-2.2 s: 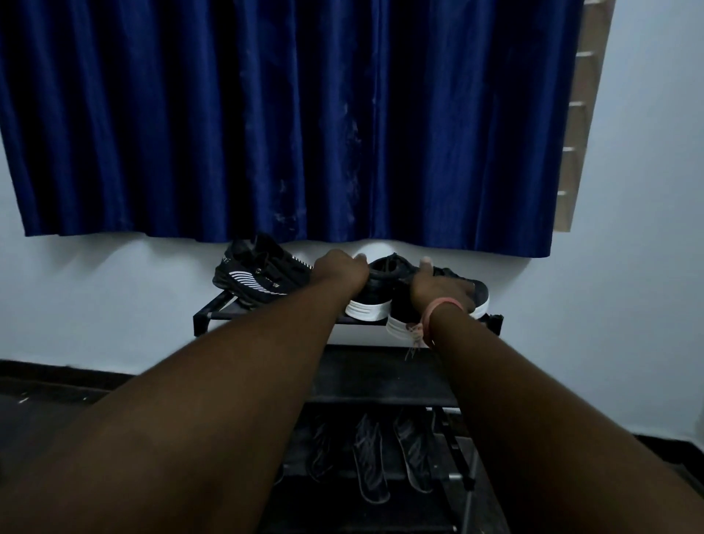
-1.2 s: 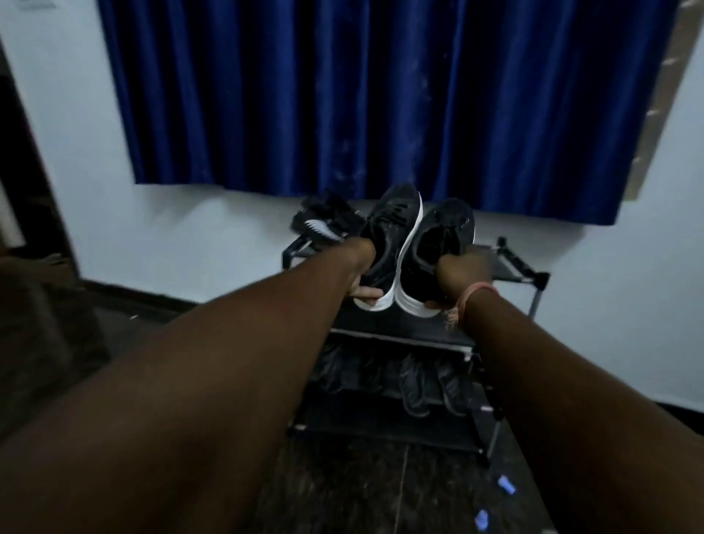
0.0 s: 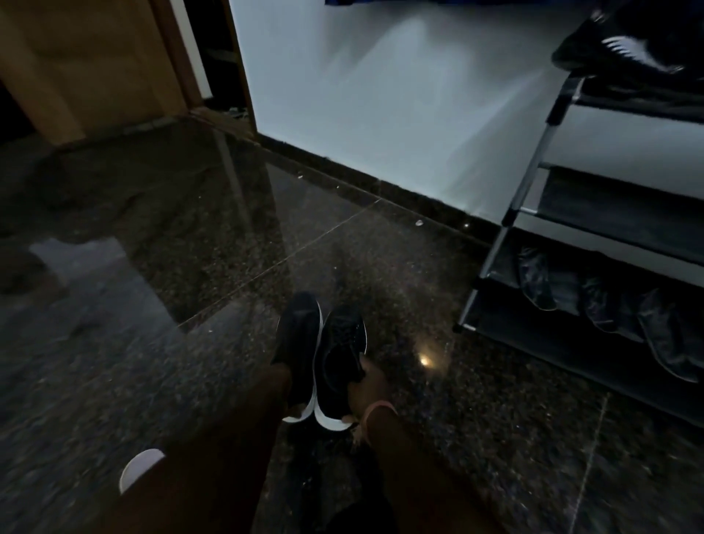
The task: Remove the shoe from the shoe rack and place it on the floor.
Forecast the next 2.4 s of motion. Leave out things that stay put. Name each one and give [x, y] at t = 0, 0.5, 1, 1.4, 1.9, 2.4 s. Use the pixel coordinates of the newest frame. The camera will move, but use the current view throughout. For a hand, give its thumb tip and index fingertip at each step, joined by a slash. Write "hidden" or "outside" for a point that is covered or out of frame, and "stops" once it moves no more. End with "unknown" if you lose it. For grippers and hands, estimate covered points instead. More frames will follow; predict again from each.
black sports shoe with white stripes: [627, 55] [627, 55] [627, 55] [627, 55] [627, 55] [625, 84]
right hand: [343, 377]/[348, 358] [342, 369]/[344, 358] [438, 217]/[430, 212] [689, 25]/[672, 60] outside [697, 66]/outside

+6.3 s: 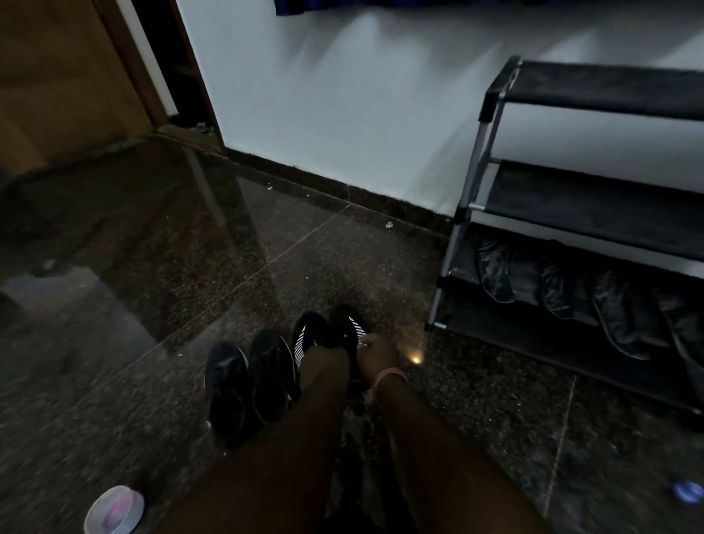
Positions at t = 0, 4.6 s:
black sports shoe with white stripes: [310, 341] [313, 357]
black sports shoe with white stripes: [350, 335] [355, 352]
left hand: [332, 354]/[328, 358] [600, 337]/[589, 344]
right hand: [359, 353]/[357, 353] [656, 349]/[635, 373]

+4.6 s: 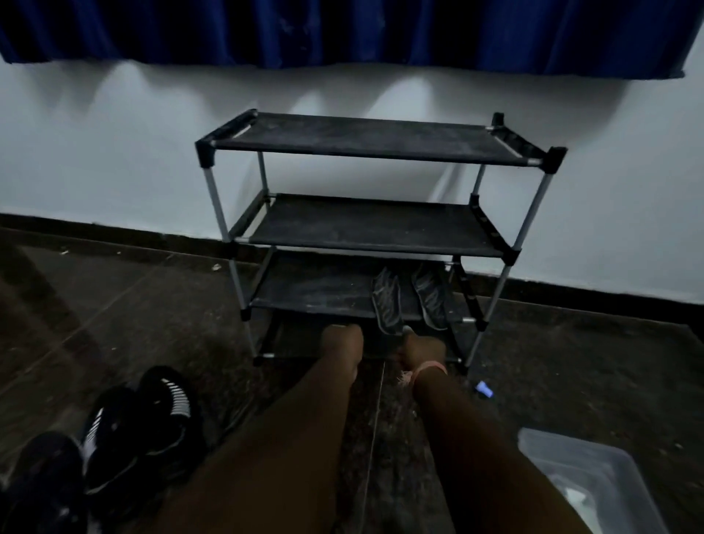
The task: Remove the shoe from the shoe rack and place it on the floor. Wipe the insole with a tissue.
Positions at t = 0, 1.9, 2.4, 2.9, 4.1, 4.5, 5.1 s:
dark insole with grey streaks and pale edge: [386, 299] [332, 458] [332, 453] [332, 464] stops
dark insole with grey streaks and pale edge: [430, 297] [375, 461] [379, 458] [380, 484] [417, 504] [405, 499] [407, 503]
left hand: [361, 328]/[361, 336] [320, 523]/[324, 520] [351, 525]/[362, 521] [385, 521]/[404, 527] [413, 524]/outside outside [469, 532]/[468, 512]
right hand: [402, 325]/[395, 349] outside/[388, 518] outside/[379, 533] outside/[378, 531] [545, 514]/[553, 505] [580, 511]/[589, 513] [584, 516]/[583, 519]

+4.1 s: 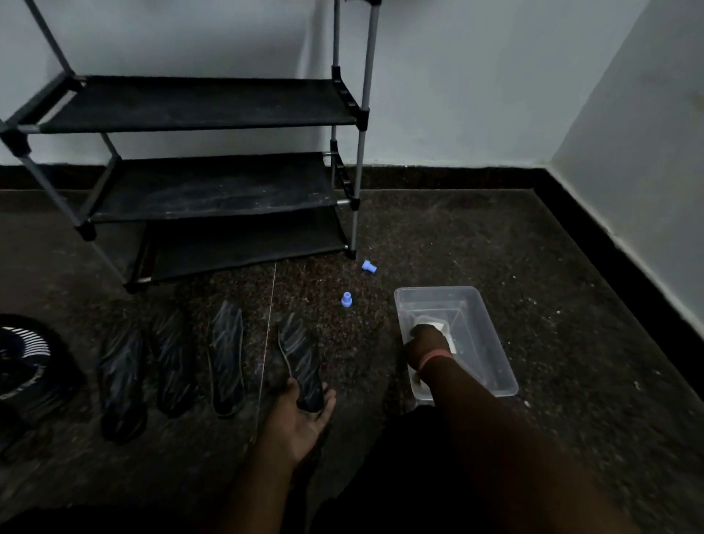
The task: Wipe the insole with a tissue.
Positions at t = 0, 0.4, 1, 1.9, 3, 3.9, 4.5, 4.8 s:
dark insole with grey streaks and pale edge: [300, 361] [295, 363] [297, 366] [297, 366] [293, 354] [258, 402] [210, 395] [220, 393]
small white tissue: [433, 328] [428, 335] [431, 336] [443, 345] [339, 366] [295, 406] [236, 447] [202, 470]
left hand: [299, 378]/[320, 381] [279, 399]/[288, 396] [348, 370]/[349, 357] [419, 363]/[420, 351] [288, 390]/[272, 387] [250, 459]/[267, 428] [174, 444]/[225, 424] [197, 442]/[234, 427]
right hand: [405, 340]/[414, 334] [432, 330]/[440, 331] [434, 333]/[435, 337] [457, 334]/[448, 342] [343, 351]/[337, 357] [304, 398]/[292, 388] [196, 508]/[185, 514] [213, 482]/[207, 484]

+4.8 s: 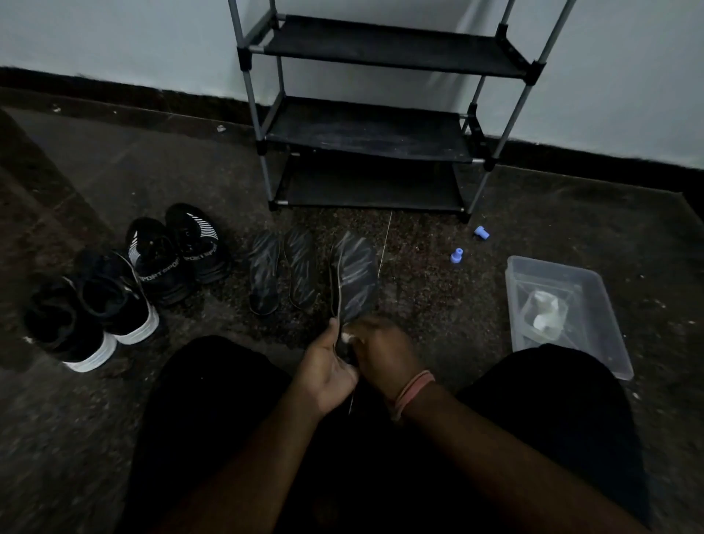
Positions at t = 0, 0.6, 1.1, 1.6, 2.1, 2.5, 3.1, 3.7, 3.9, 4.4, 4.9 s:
dark insole with grey streaks and pale edge: [355, 292] [349, 293] [336, 301] [338, 281] [337, 288] [343, 295] [350, 297] [356, 297] [352, 291] [343, 303] [347, 299]
small white tissue: [348, 337] [360, 322] [346, 341] [343, 349] [349, 337] [369, 324] [370, 319] [371, 316] [361, 326] [351, 349] [373, 328]
left hand: [338, 320]/[364, 321] [340, 326]/[366, 321] [333, 325]/[355, 324] [332, 325]/[350, 321] [337, 325]/[352, 319] [342, 326]/[357, 315] [351, 333]/[364, 321] [351, 336]/[366, 323] [349, 335]/[362, 324] [345, 337]/[355, 330] [345, 333]/[359, 323]
right hand: [354, 349]/[347, 350] [368, 333]/[362, 336] [354, 349]/[346, 353] [347, 364]/[340, 364] [354, 339]/[347, 345] [376, 321]/[365, 318] [371, 319]/[371, 327] [372, 314]/[370, 325] [362, 328]/[362, 336] [353, 354]/[354, 363] [375, 328]/[373, 335]

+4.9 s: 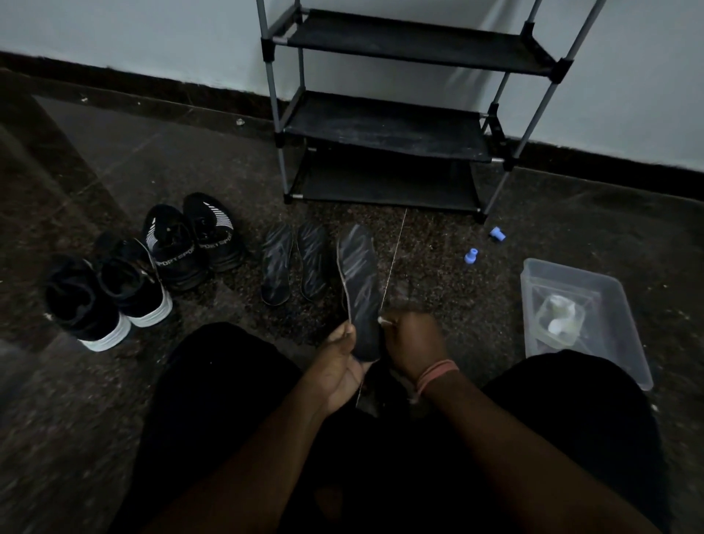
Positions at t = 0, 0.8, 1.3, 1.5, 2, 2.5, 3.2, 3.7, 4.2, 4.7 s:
dark insole with grey streaks and pale edge: [360, 292] [359, 291] [331, 306] [336, 306] [345, 309] [335, 306] [333, 304] [334, 308] [350, 305] [354, 308]
small white tissue: [384, 322] [376, 314] [346, 339] [348, 335] [355, 327] hidden hidden [344, 356] [359, 324] hidden
left hand: [356, 325]/[370, 316] [363, 332]/[378, 314] [308, 304]/[361, 304] [307, 305]/[369, 305] [307, 304]/[376, 303] [304, 307]/[374, 308] [312, 307]/[368, 309] [315, 306]/[369, 312] [324, 306]/[374, 311] [335, 315]/[380, 323]
right hand: [387, 322]/[384, 329] [377, 318]/[366, 311] [353, 343]/[346, 345] [353, 335]/[350, 336] [371, 339]/[363, 342] [351, 363]/[347, 368] [352, 355]/[346, 363] [356, 359]/[345, 365] [366, 332]/[362, 341] [363, 341]/[357, 351]

